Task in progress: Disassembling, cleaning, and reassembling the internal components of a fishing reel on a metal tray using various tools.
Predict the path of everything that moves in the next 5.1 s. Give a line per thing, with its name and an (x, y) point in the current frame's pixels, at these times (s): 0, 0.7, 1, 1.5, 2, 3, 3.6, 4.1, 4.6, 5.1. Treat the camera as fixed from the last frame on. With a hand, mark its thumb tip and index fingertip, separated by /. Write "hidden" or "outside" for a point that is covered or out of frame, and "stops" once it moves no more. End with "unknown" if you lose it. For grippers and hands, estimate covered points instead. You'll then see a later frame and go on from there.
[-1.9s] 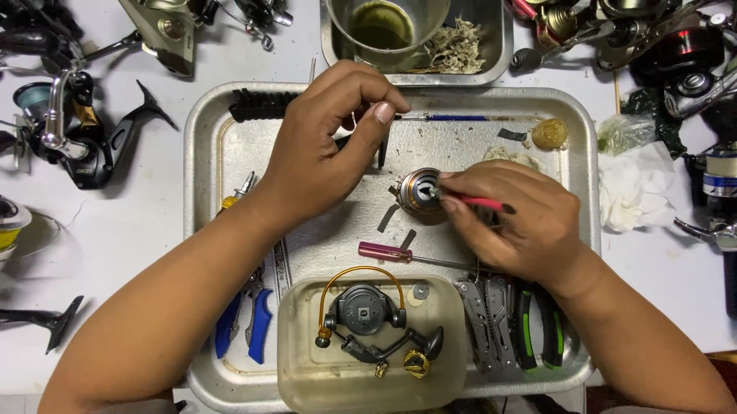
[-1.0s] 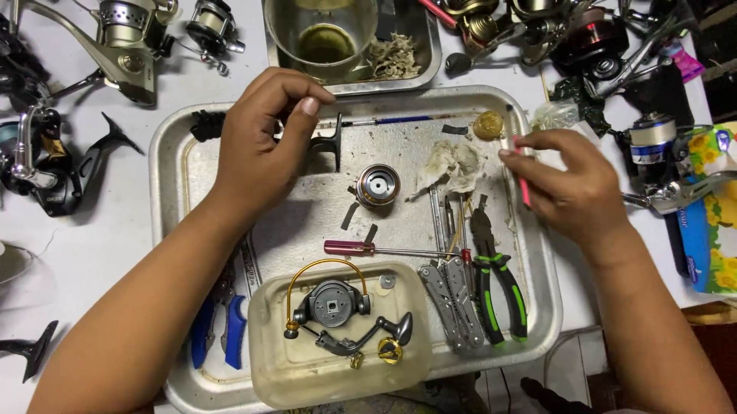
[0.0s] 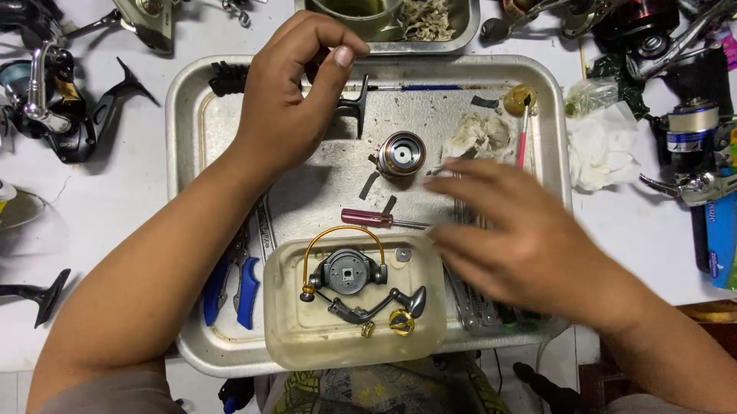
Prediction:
grey metal washer: (403, 254) (409, 192) (412, 162) (417, 105) (400, 107) (373, 67) (373, 67) (373, 68) (386, 92) (400, 122)
cream drag washer: hidden hidden hidden (421, 91) (400, 88) (401, 154) stops
left hand: (348, 49)/(361, 54) (342, 46)/(361, 52) (342, 46)/(361, 52) (397, 121)/(393, 97) (390, 106)/(384, 102) (362, 64)/(354, 72) (362, 63)/(354, 72) (363, 64)/(355, 72) (377, 86)/(371, 96) (391, 114)/(392, 117)
right hand: (430, 247)/(437, 228) (386, 259)/(407, 257) (401, 263)/(410, 258) (417, 103)/(429, 95) (413, 97)/(410, 94) (412, 148)/(413, 144) (408, 148)/(412, 139) (415, 155)/(409, 151) (429, 104)/(432, 94) (407, 115)/(412, 116)

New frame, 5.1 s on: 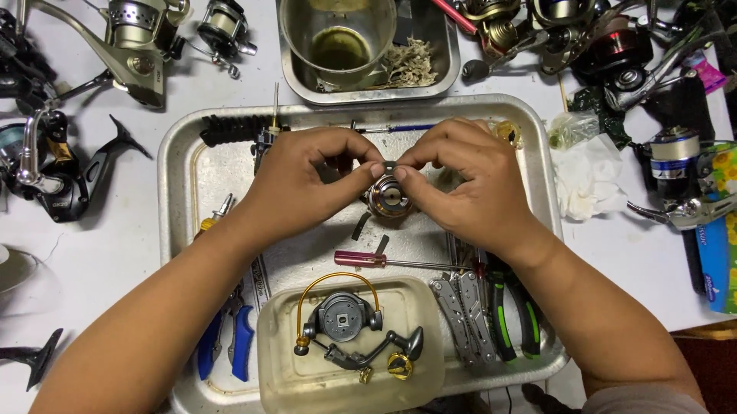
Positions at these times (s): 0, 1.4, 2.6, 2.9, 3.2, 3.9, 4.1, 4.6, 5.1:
small red-handled paintbrush: (508, 168) (508, 168) (446, 146) (440, 152) (440, 152) (440, 149) (442, 147) (618, 159) (534, 181)
grey metal washer: (389, 169) (367, 140) (367, 132) (367, 132) (366, 132) (366, 131) (366, 130) stops
left hand: (379, 167)/(380, 169) (360, 142)/(366, 126) (357, 136)/(369, 120) (357, 134)/(370, 121) (356, 135)/(369, 121) (356, 132)/(368, 120) (357, 132)/(369, 119) (356, 131)/(364, 117) (351, 132)/(346, 93)
right hand: (395, 168)/(400, 168) (522, 176)/(514, 175) (401, 141)/(413, 133) (397, 143)/(410, 136) (395, 144)/(408, 137) (397, 139)/(409, 135) (407, 139)/(419, 132) (573, 137)/(587, 139) (526, 171)/(526, 169)

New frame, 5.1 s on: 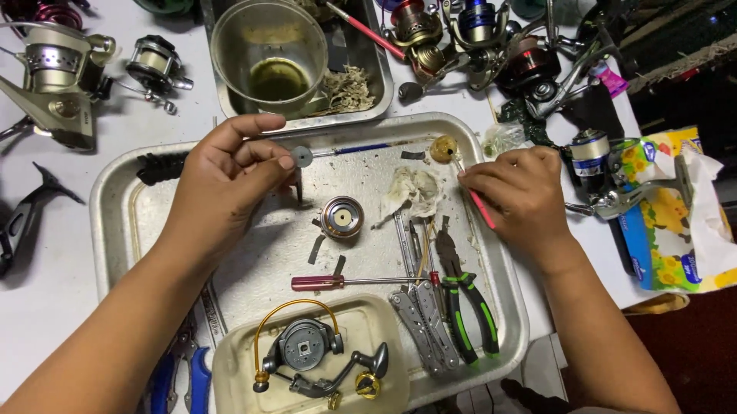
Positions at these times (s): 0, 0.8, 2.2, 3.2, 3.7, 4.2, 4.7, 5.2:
small red-handled paintbrush: (472, 191) hidden (423, 251) stops
grey metal washer: (301, 156) (322, 191) hidden (334, 220) stops
left hand: (290, 162)/(283, 125) (313, 193)/(306, 151) (277, 165)/(291, 144) (277, 164)/(291, 147) (274, 162)/(290, 147) (269, 158)/(279, 153) (332, 229)/(343, 184) (335, 236)/(347, 188)
right hand: (464, 183)/(463, 180) (336, 193)/(337, 182) (334, 222)/(346, 218) (349, 235)/(344, 217) (345, 238)/(343, 219) (386, 225)/(378, 225) (346, 354)/(352, 335) (350, 353)/(337, 327)

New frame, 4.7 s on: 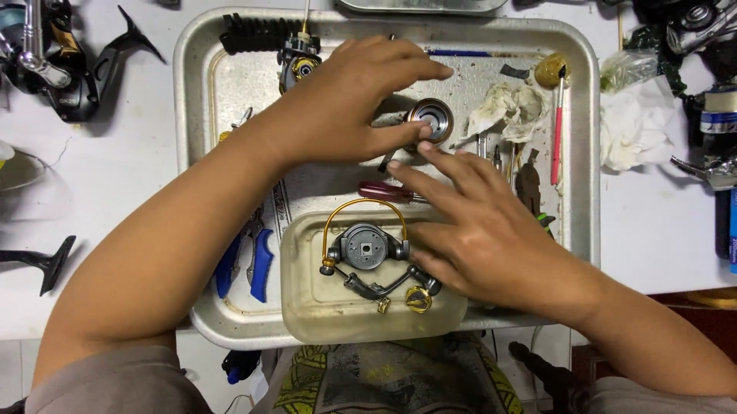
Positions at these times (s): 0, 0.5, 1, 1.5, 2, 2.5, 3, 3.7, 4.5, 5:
silver and gold reel spool: (428, 122) (428, 122) (423, 124) (435, 63) (417, 32) (423, 53) stops
grey metal washer: (428, 121) (429, 122) (426, 124) (430, 57) (417, 32) hidden hidden hidden hidden hidden
thin wire retaining clip: hidden hidden hidden (498, 48) (443, 23) (437, 50) (434, 47) hidden hidden hidden
left hand: (424, 127)/(449, 75) (422, 138)/(445, 86) (417, 151)/(436, 105) (433, 106)/(442, 25) (431, 75)/outside (441, 97)/(445, 5) (434, 95)/(441, 2) (434, 98)/(440, 11) (429, 94)/(434, 16) (430, 89)/(436, 14)
right hand: (410, 261)/(418, 244) (409, 263)/(401, 237) (414, 257)/(420, 243) (505, 54)/(519, 48) (460, 20)/(464, 8) (449, 38)/(450, 42) (449, 42)/(447, 46) (441, 50)/(450, 44) (440, 59)/(446, 39) (440, 72)/(447, 35)

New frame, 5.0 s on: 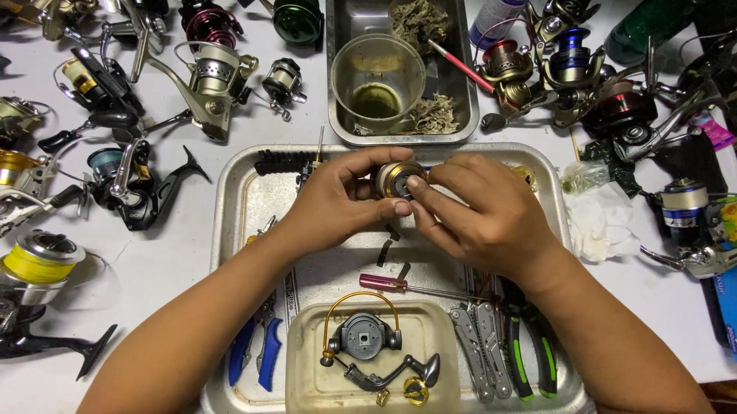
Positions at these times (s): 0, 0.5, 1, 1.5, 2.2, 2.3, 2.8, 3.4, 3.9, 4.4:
silver and gold reel spool: (401, 182) (401, 192) (402, 201) (402, 210) (399, 200) (400, 201) (398, 189) (392, 192) (379, 209) (373, 177)
left hand: (408, 210)/(411, 156) (405, 217)/(415, 171) (406, 223)/(423, 182) (402, 228)/(427, 195) (401, 219)/(423, 182) (401, 218)/(424, 182) (406, 214)/(412, 171) (394, 207)/(414, 169) (392, 223)/(408, 198) (375, 177)/(388, 161)
right hand: (413, 201)/(414, 179) (414, 218)/(417, 195) (417, 230)/(415, 207) (414, 238)/(417, 218) (414, 231)/(414, 209) (414, 231)/(416, 209) (412, 213)/(415, 192) (403, 207)/(404, 195) (412, 204)/(398, 204) (527, 192)/(527, 185)

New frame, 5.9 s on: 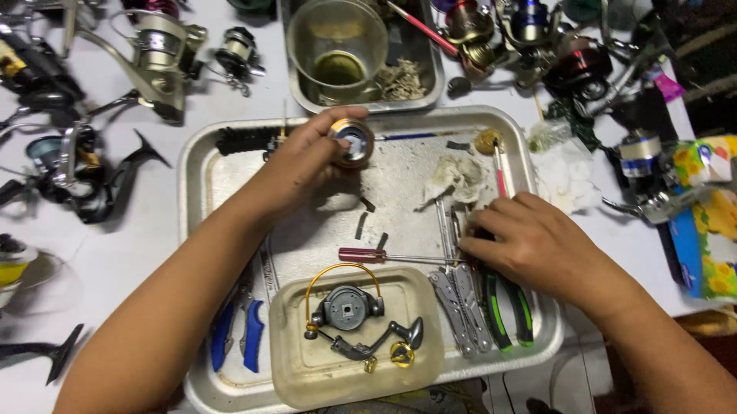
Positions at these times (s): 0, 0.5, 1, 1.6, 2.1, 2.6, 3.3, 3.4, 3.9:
silver and gold reel spool: (351, 143) (352, 145) (350, 150) (345, 150) (346, 154) (349, 156) (351, 160) (352, 158) (343, 146)
wooden toothpick: hidden (467, 219) (372, 139) (355, 144) (355, 151) (363, 150) (366, 155) (366, 155) (458, 205)
left hand: (345, 144)/(369, 115) (346, 148)/(369, 115) (359, 157)/(368, 127) (357, 160)/(362, 130) (357, 168)/(362, 132) (361, 162)/(365, 136) (360, 169)/(363, 137) (361, 166)/(365, 139) (355, 156)/(360, 131)
right hand: (480, 245)/(463, 240) (492, 234)/(487, 229) (396, 131)/(383, 131) (384, 134)/(379, 141) (388, 151)/(385, 152) (384, 147)/(390, 154) (381, 153)/(395, 163) (383, 150)/(391, 157) (472, 221)/(463, 205)

